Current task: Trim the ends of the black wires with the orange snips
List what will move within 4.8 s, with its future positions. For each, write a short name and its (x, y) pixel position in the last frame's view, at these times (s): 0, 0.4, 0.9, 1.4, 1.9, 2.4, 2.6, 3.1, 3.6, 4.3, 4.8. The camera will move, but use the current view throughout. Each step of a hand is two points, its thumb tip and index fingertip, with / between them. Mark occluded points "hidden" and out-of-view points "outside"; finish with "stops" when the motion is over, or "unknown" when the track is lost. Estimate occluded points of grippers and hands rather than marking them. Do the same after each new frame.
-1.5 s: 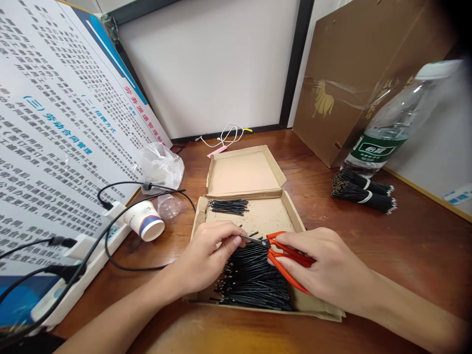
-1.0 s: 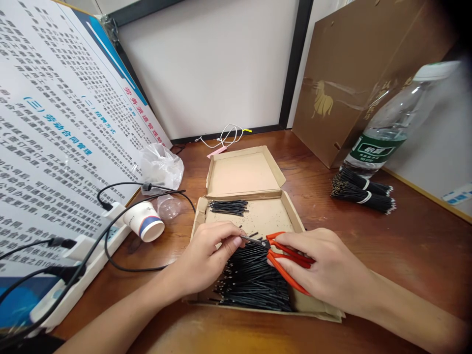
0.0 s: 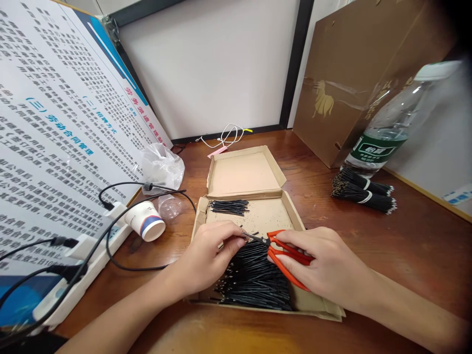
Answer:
short black wire: (237, 236) (232, 224) (229, 220) (225, 221) (223, 224) (223, 224) (225, 223) (232, 237) (233, 240) (235, 246) (236, 247)
left hand: (243, 239)/(249, 245) (236, 232)/(240, 235) (228, 228)/(234, 232) (221, 229)/(228, 229) (211, 228)/(222, 223) (213, 228)/(228, 215) (224, 228)/(235, 222) (240, 233)/(246, 238) (241, 234)/(246, 241) (245, 238)/(246, 241) (247, 240)/(245, 242)
right hand: (279, 248)/(272, 252) (279, 245)/(272, 242) (279, 239)/(276, 241) (279, 239)/(275, 241) (280, 239)/(277, 242) (280, 240)/(277, 243) (281, 238)/(277, 242) (279, 245)/(273, 244) (279, 245)/(274, 246) (280, 250)/(274, 250) (279, 250)/(275, 250)

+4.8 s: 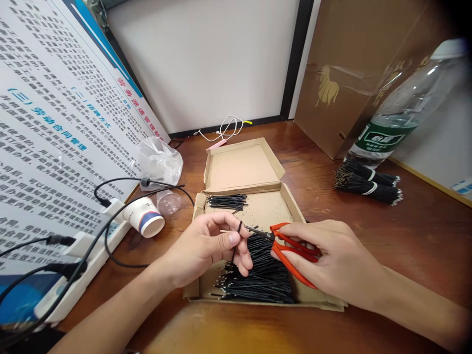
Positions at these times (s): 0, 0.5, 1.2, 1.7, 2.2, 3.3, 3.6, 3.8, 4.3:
orange-handled snips: (280, 241) (279, 241) (282, 231) stops
short black wire: (235, 243) (236, 243) (225, 220) (223, 220) (231, 222) (226, 219) (236, 224) (238, 227) (230, 230)
left hand: (246, 236)/(244, 237) (247, 240)/(242, 238) (224, 221)/(230, 221) (223, 222)/(230, 223) (222, 222)/(229, 227) (224, 218)/(226, 221) (233, 224)/(239, 233) (234, 228)/(240, 237) (224, 228)/(226, 235)
right hand: (280, 244)/(275, 244) (279, 244)/(277, 245) (282, 232)/(279, 234) (283, 231)/(276, 230) (283, 231)/(274, 230) (282, 232)/(275, 232) stops

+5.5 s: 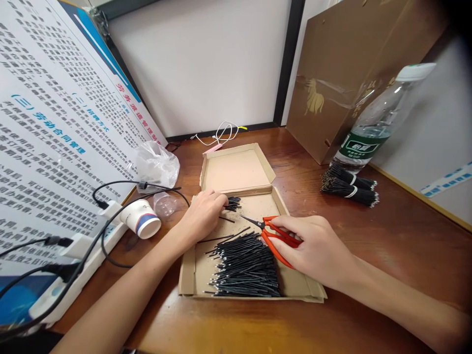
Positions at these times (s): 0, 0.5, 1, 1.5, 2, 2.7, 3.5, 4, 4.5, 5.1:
orange-handled snips: (271, 231) (271, 232) (270, 232) (270, 232) (271, 233) (271, 233) (268, 242) stops
short black wire: (223, 217) (224, 216) (228, 208) stops
short black wire: (217, 238) (217, 238) (217, 238) (219, 239) (221, 239) (220, 224) (224, 230) (227, 232) (227, 229) (229, 235)
left hand: (219, 204)/(224, 208) (224, 216)/(227, 214) (222, 206)/(223, 212) (217, 226)/(218, 233) (217, 236)/(217, 242) (227, 224)/(232, 227) (234, 234)/(240, 240) (235, 237)/(237, 241) (234, 235)/(237, 239) (238, 240)/(237, 244)
right hand: (268, 232)/(267, 235) (268, 231)/(266, 235) (269, 233)/(266, 235) (271, 233)/(267, 234) (271, 235)/(267, 235) (267, 236)/(265, 236) (266, 245)/(266, 248) (266, 246)/(265, 248) stops

